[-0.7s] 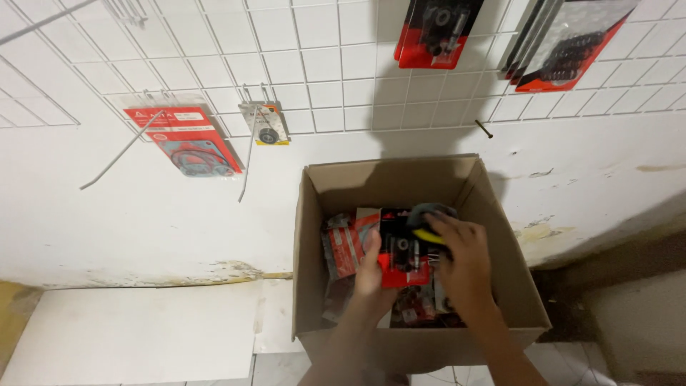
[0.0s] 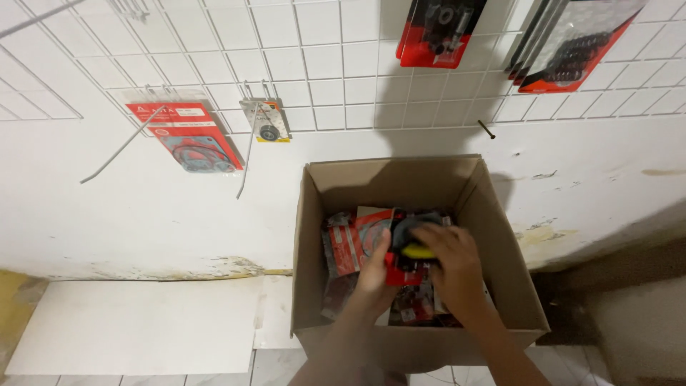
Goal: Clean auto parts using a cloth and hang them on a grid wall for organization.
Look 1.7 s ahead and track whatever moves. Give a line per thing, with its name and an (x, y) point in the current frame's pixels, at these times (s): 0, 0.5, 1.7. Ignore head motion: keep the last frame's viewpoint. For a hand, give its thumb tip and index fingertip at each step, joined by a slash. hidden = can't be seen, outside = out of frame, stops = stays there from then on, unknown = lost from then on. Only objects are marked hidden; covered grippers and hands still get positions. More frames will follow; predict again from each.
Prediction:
gray and yellow cloth: (415, 238) (400, 238) (407, 251)
left hand: (383, 233)/(408, 233) (372, 238)/(393, 231) (375, 233)/(403, 231)
right hand: (439, 266)/(416, 229) (422, 256)/(392, 244) (425, 287)/(401, 249)

